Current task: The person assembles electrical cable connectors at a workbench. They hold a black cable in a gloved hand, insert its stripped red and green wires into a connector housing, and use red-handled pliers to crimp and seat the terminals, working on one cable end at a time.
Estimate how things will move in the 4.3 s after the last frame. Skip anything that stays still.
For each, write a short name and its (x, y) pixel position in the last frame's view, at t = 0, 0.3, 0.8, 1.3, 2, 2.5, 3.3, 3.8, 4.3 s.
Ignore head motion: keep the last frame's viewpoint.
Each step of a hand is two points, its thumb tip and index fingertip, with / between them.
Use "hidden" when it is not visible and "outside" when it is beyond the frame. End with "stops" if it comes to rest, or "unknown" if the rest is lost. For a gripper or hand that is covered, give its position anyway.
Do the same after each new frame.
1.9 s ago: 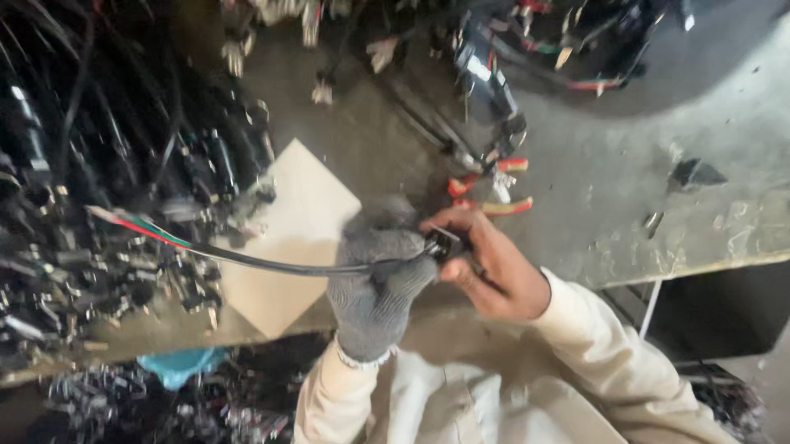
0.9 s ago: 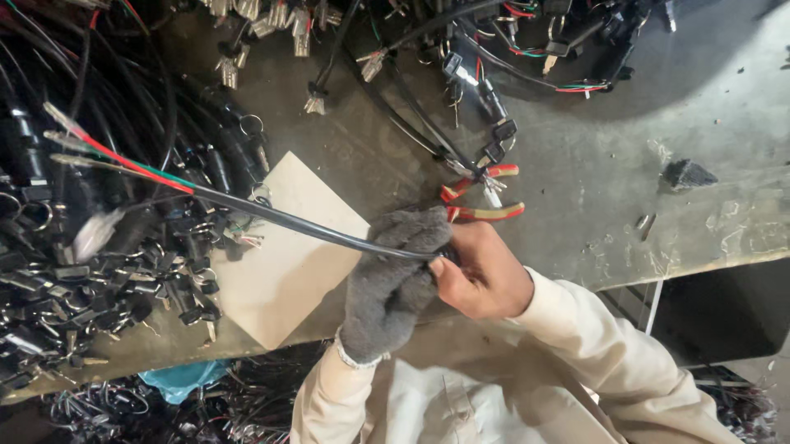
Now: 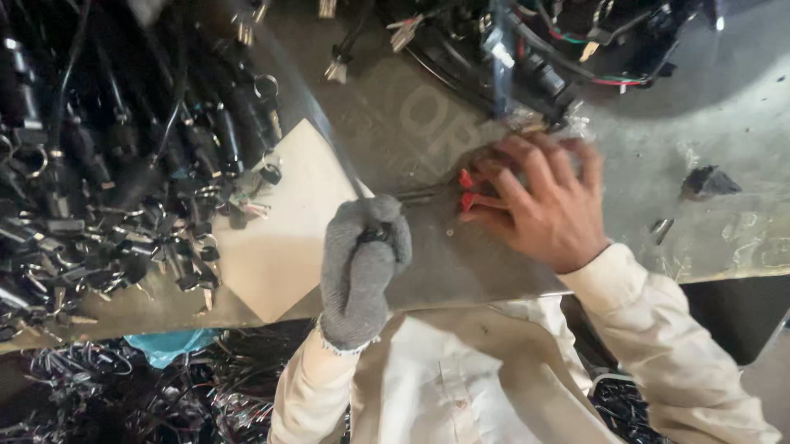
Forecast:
red and yellow handled pliers: (469, 191) (556, 182) (469, 246) (452, 245) (455, 259) (462, 253) (483, 183) stops
black cable with key switch: (339, 160) (441, 188) (492, 193) (449, 173) (472, 172) (510, 218) hidden hidden hidden
black cable with key switch: hidden hidden hidden hidden hidden hidden hidden (607, 236) (403, 265)
left hand: (379, 246)/(388, 208) (416, 278)/(422, 240) (439, 318)/(433, 247) (437, 286)/(393, 220) (423, 278)/(401, 218) (430, 289)/(422, 227) (436, 216)/(414, 167) (434, 210)/(453, 184) (362, 259)/(399, 233)
right hand: (465, 219)/(490, 163) (534, 202)/(525, 163) (428, 241)/(466, 219) (455, 263)/(461, 228) (451, 266)/(462, 238) (440, 256)/(449, 225) (660, 13)/(638, 11) (563, 286)/(503, 252) (419, 297)/(421, 279)

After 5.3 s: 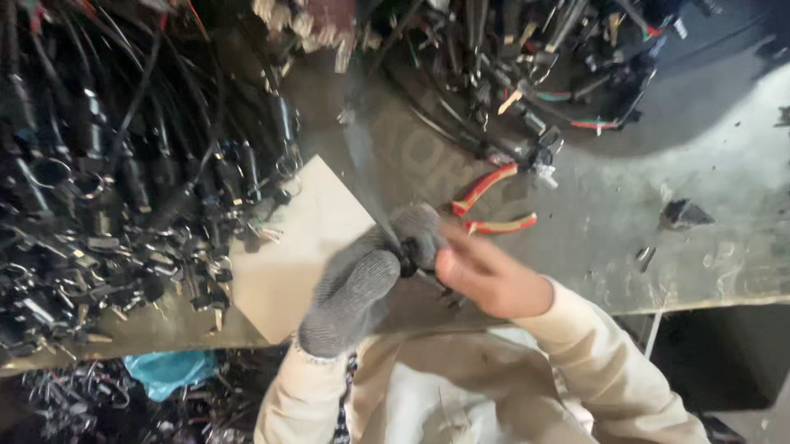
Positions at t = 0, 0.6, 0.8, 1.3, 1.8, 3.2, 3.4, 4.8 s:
red and yellow handled pliers: (475, 213) (475, 213) (475, 213) (475, 213) (475, 213) (450, 277) (449, 271) (466, 284)
black cable with key switch: (385, 228) (347, 293) (345, 247) (340, 251) (334, 283) (449, 224) (437, 220) (481, 237)
left hand: (393, 260)/(421, 235) (429, 284)/(379, 221) (426, 277)/(400, 229) (452, 292)/(452, 246) (439, 317)/(444, 298) (443, 337)/(428, 266) (432, 319)/(397, 242) (442, 339)/(436, 261)
right hand: (456, 243)/(429, 223) (450, 268)/(434, 238) (446, 275)/(434, 242) (445, 275)/(436, 280) (452, 316)/(427, 321) (438, 276)/(446, 252) (456, 280)/(450, 248) (414, 273)/(440, 264)

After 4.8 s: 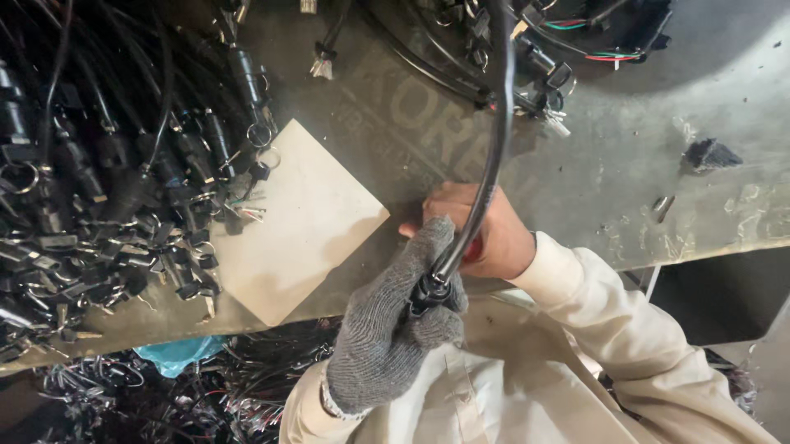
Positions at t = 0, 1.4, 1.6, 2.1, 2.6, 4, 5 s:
red and yellow handled pliers: (469, 248) (483, 163) stops
black cable with key switch: hidden hidden (530, 79) (354, 322) (343, 264) (343, 226) (320, 276)
black cable with key switch: hidden hidden (440, 81) (461, 306) stops
left hand: (446, 310)/(435, 227) (461, 217)/(439, 158) (488, 210)/(453, 148) (397, 200)/(413, 187) (281, 289)/(332, 270) (405, 236)/(398, 208) (422, 248)/(398, 237)

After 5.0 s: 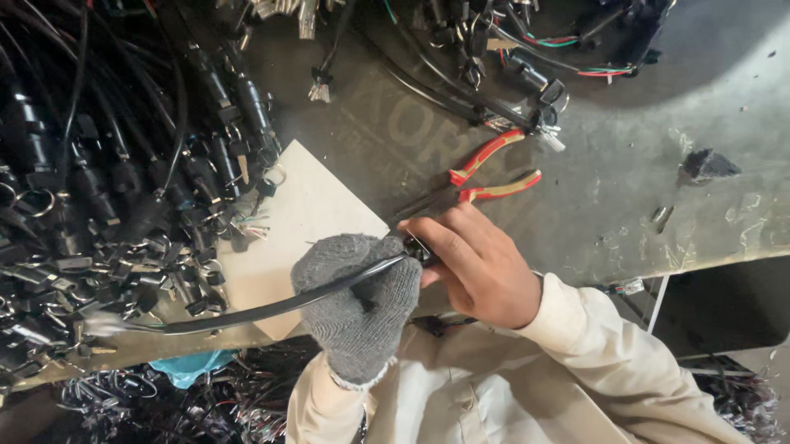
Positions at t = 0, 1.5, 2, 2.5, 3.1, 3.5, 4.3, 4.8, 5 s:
red and yellow handled pliers: (473, 184) (473, 184) (473, 184) (502, 233) (458, 247) (448, 252) (462, 268) (439, 255) (437, 244)
black cable with key switch: (321, 292) (322, 311) (316, 163) (438, 189) (445, 207) (430, 195) (480, 226) (446, 183) (440, 183)
left hand: (420, 263)/(397, 253) (434, 318)/(432, 286) (385, 246)/(378, 204) (417, 291)/(419, 245) (434, 318)/(398, 230) (434, 285)/(381, 232) (432, 316)/(421, 240) (420, 290)/(394, 224) (395, 268)/(350, 211)
right hand: (419, 277)/(413, 221) (433, 304)/(427, 313) (429, 287)/(437, 199) (469, 248)/(453, 210) (439, 255)/(451, 221) (452, 263)/(458, 235) (427, 268)/(440, 244) (445, 269)/(444, 240) (437, 252)/(450, 212)

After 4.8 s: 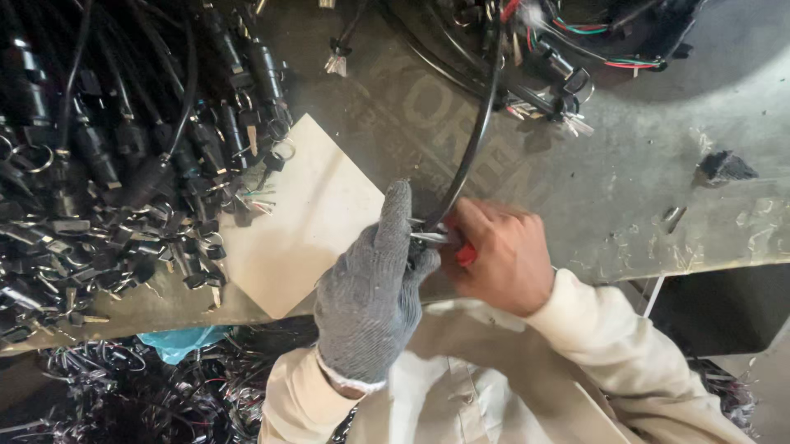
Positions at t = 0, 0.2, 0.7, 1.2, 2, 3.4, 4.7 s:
red and yellow handled pliers: (449, 242) (450, 230) (477, 187) stops
black cable with key switch: (467, 166) (458, 167) (141, 87) (141, 87) hidden hidden hidden
black cable with key switch: hidden hidden hidden hidden (542, 292) (462, 275) (350, 271)
left hand: (430, 276)/(408, 206) (405, 252)/(362, 190) (289, 207)/(238, 166) (306, 119)/(270, 56) (464, 317)/(467, 239) (438, 310)/(462, 281) (444, 264)/(397, 195)
right hand: (451, 258)/(453, 228) (445, 240)/(462, 199) (514, 311)/(513, 289) (496, 274)/(492, 248) (518, 316)/(518, 311) (478, 300)/(472, 275) (461, 252)/(444, 216)

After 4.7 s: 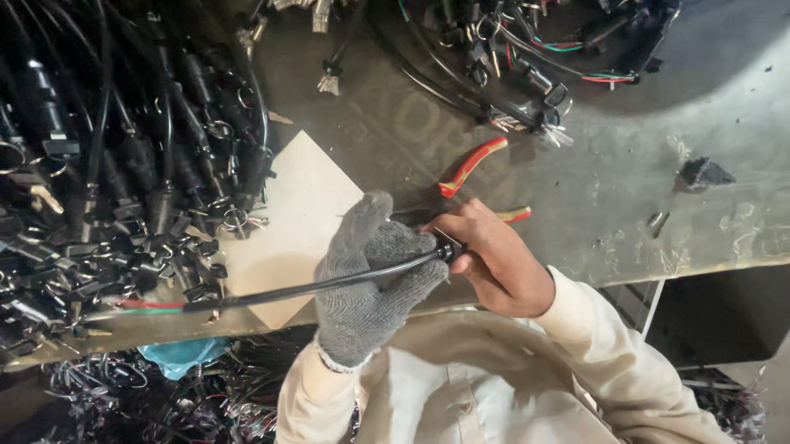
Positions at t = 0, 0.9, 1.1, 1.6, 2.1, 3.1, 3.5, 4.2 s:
red and yellow handled pliers: (459, 192) (459, 192) (459, 192) (459, 192) (509, 203) (445, 251) (464, 254) (467, 258)
black cable with key switch: (346, 280) (326, 244) (348, 346) (323, 175) (432, 209) (412, 195) (469, 185) (483, 210)
left hand: (436, 272)/(389, 206) (440, 284)/(443, 247) (446, 328)/(445, 291) (403, 250)/(405, 208) (419, 277)/(420, 244) (429, 285)/(380, 234) (419, 271)/(391, 231) (438, 329)/(433, 247)
right hand: (452, 260)/(436, 226) (436, 273)/(429, 274) (445, 319)/(441, 325) (438, 268)/(442, 205) (489, 224)/(486, 190) (452, 260)/(449, 230) (477, 261)/(475, 241) (441, 272)/(446, 244)

